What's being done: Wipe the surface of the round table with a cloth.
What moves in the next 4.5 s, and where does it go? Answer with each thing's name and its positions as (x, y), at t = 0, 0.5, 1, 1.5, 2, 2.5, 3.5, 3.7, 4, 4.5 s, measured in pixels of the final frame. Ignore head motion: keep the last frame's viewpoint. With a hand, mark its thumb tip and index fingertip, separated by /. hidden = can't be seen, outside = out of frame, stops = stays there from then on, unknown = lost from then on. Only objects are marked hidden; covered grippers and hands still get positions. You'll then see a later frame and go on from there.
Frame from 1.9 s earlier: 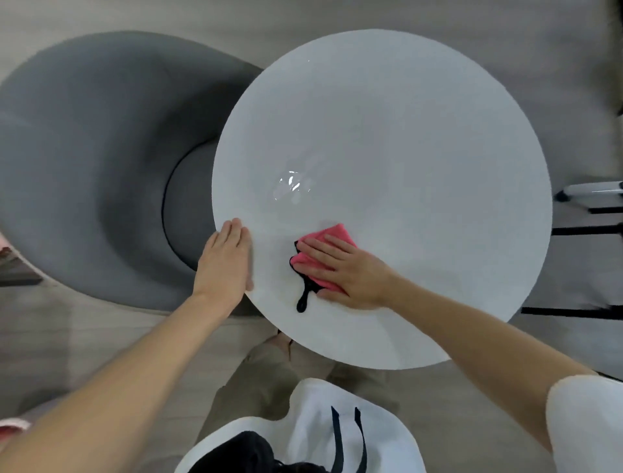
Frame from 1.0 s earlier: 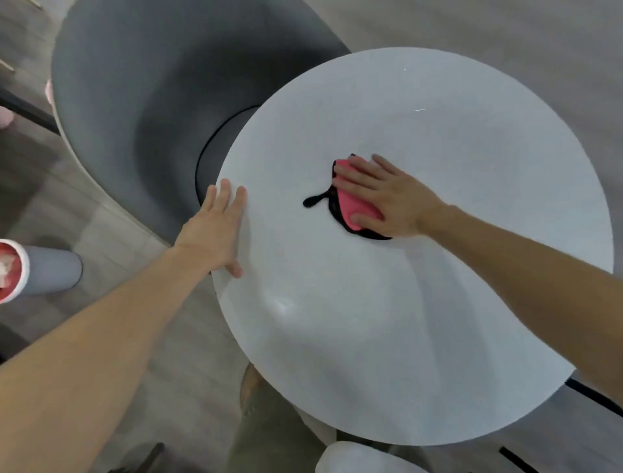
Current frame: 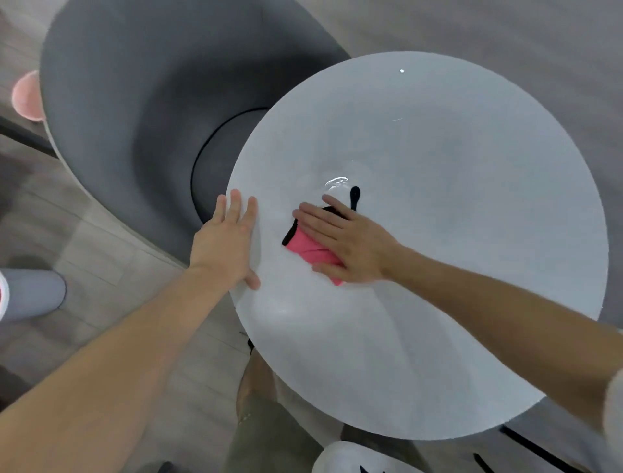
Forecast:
pink cloth with black trim: (318, 242) (328, 228) (293, 218) (269, 205) (258, 178) (264, 155) (371, 90) (318, 95) (447, 87) (389, 83)
left hand: (265, 290)/(252, 193) (250, 246)/(251, 190) (252, 245)/(241, 147) (253, 245)/(242, 149) (252, 243)/(231, 161) (250, 241)/(228, 181) (252, 242)/(228, 186) (250, 241)/(253, 151) (302, 200)/(312, 135) (318, 198)/(339, 116)
right hand: (313, 257)/(304, 213) (320, 236)/(306, 205) (277, 234)/(271, 196) (253, 226)/(246, 191) (242, 205)/(230, 170) (257, 172)/(238, 146) (344, 97)/(356, 66) (298, 104)/(301, 75) (423, 86)/(442, 63) (370, 94)/(374, 63)

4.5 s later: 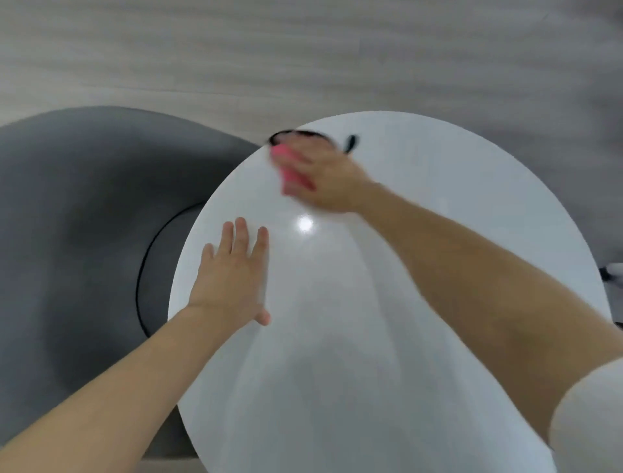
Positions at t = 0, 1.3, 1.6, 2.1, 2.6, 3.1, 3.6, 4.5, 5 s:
pink cloth with black trim: (301, 163) (383, 161) (375, 166) (496, 179) (413, 241) (344, 290) (302, 277) (569, 352) (520, 235)
left hand: (275, 313)/(262, 219) (274, 320)/(261, 220) (273, 316)/(261, 218) (276, 319)/(261, 219) (275, 326)/(262, 222) (273, 325)/(264, 223) (269, 313)/(264, 221) (382, 296)/(420, 208) (386, 292)/(424, 207)
right hand: (285, 182)/(277, 147) (355, 177)/(364, 142) (344, 175)/(360, 147) (475, 182)/(512, 149) (394, 255)/(407, 211) (329, 305)/(336, 259) (284, 295)/(296, 248) (543, 347)/(594, 327) (495, 235)/(530, 207)

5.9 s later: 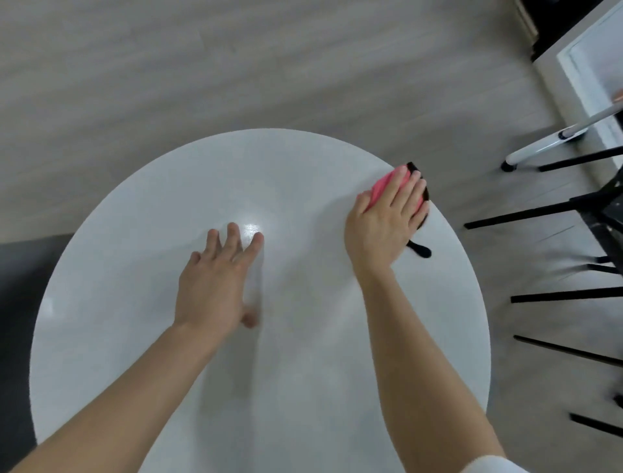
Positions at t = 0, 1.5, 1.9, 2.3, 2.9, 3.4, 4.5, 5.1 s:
pink cloth with black trim: (399, 195) (318, 209) (164, 271) (65, 373) (165, 303) (37, 416) (444, 299) (458, 286)
left hand: (262, 318)/(262, 225) (172, 384)/(103, 336) (130, 423)/(77, 379) (117, 462)/(54, 400) (122, 459)/(64, 413) outside (242, 391)/(231, 358) (322, 348)/(345, 259)
right hand: (374, 196)/(408, 172) (297, 221)/(320, 184) (163, 291)/(135, 253) (80, 395)/(32, 383) (162, 322)/(135, 287) (26, 449)/outside (418, 302)/(448, 272) (435, 290)/(460, 257)

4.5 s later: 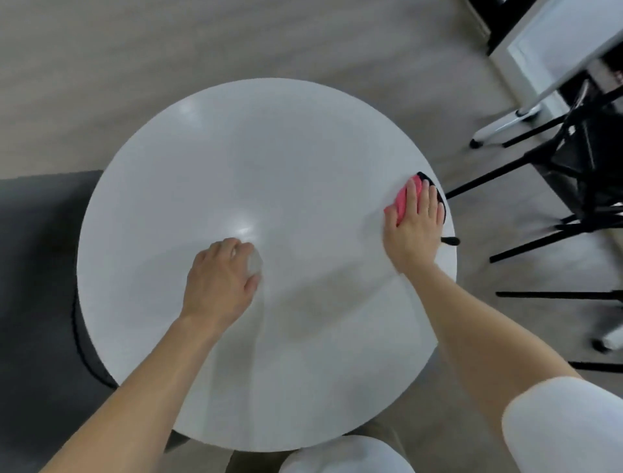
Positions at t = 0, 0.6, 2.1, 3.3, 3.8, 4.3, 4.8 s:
pink cloth with black trim: (415, 203) (425, 191) (429, 262) (232, 249) (431, 220) (438, 241) (424, 212)
left hand: (255, 277)/(244, 252) (318, 244)/(333, 171) (309, 243)/(312, 191) (171, 280)/(167, 252) (345, 287)/(343, 229) (336, 289)/(357, 228) (339, 290)/(359, 228)
right hand: (394, 207)/(416, 182) (407, 197)/(424, 168) (404, 262)/(431, 239) (215, 267)/(216, 231) (408, 224)/(430, 200) (422, 250)/(434, 219) (408, 221)/(418, 192)

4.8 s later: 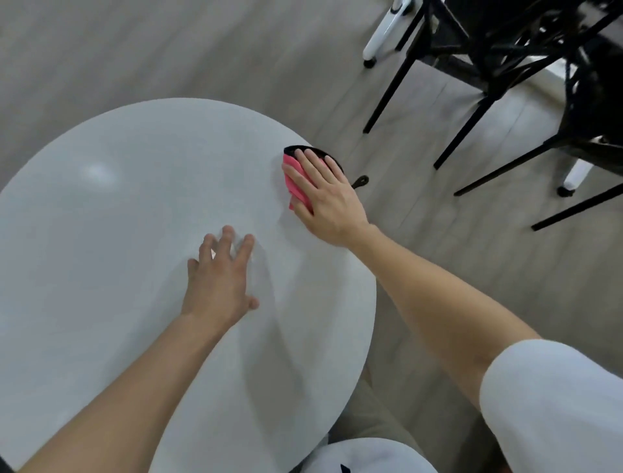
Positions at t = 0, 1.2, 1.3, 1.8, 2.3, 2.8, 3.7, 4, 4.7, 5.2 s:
pink cloth with black trim: (306, 178) (233, 299) (269, 323) (201, 275) (233, 230) (310, 313) (127, 359) (215, 432) (230, 441) outside
left hand: (262, 300)/(248, 230) (233, 396)/(209, 315) (233, 395)/(206, 314) (228, 394)/(208, 312) (230, 392)/(205, 323) (190, 442)/(168, 389) outside outside outside outside
right hand: (294, 196)/(290, 162) (225, 328)/(208, 293) (267, 351)/(243, 319) (197, 304)/(173, 268) (215, 255)/(210, 216) (292, 328)/(296, 286) (102, 387)/(108, 341) (196, 457)/(193, 407) (213, 458)/(207, 418) outside/(126, 468)

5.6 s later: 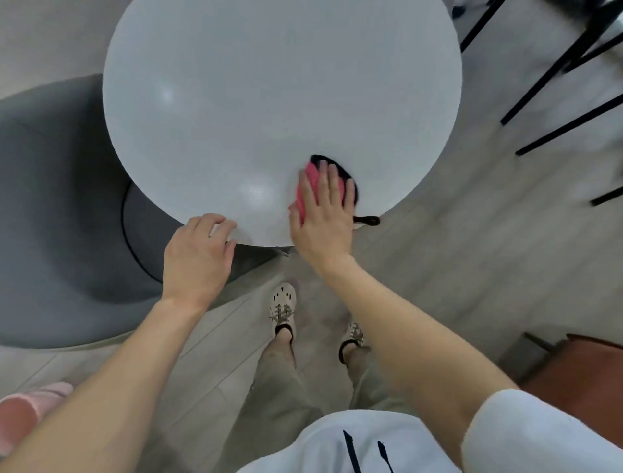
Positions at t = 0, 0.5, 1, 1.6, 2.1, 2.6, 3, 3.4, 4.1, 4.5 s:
pink cloth with black trim: (322, 190) (413, 155) (371, 238) (269, 207) (179, 231) (277, 319) (271, 240) (277, 235) (282, 237) (236, 237)
left hand: (223, 239)/(225, 227) (323, 227)/(325, 183) (321, 228)/(323, 185) (249, 206)/(266, 195) (145, 217)/(168, 179) (158, 244)/(181, 217) (171, 218)/(238, 188) (182, 205)/(246, 196) (184, 198)/(244, 196) (183, 198)/(243, 196)
right hand: (297, 200)/(309, 168) (396, 162)/(421, 135) (369, 259)/(380, 211) (307, 216)/(305, 200) (203, 263)/(231, 242) (303, 301)/(303, 312) (246, 230)/(256, 237) (256, 231)/(287, 257) (256, 226)/(303, 241) (224, 227)/(260, 241)

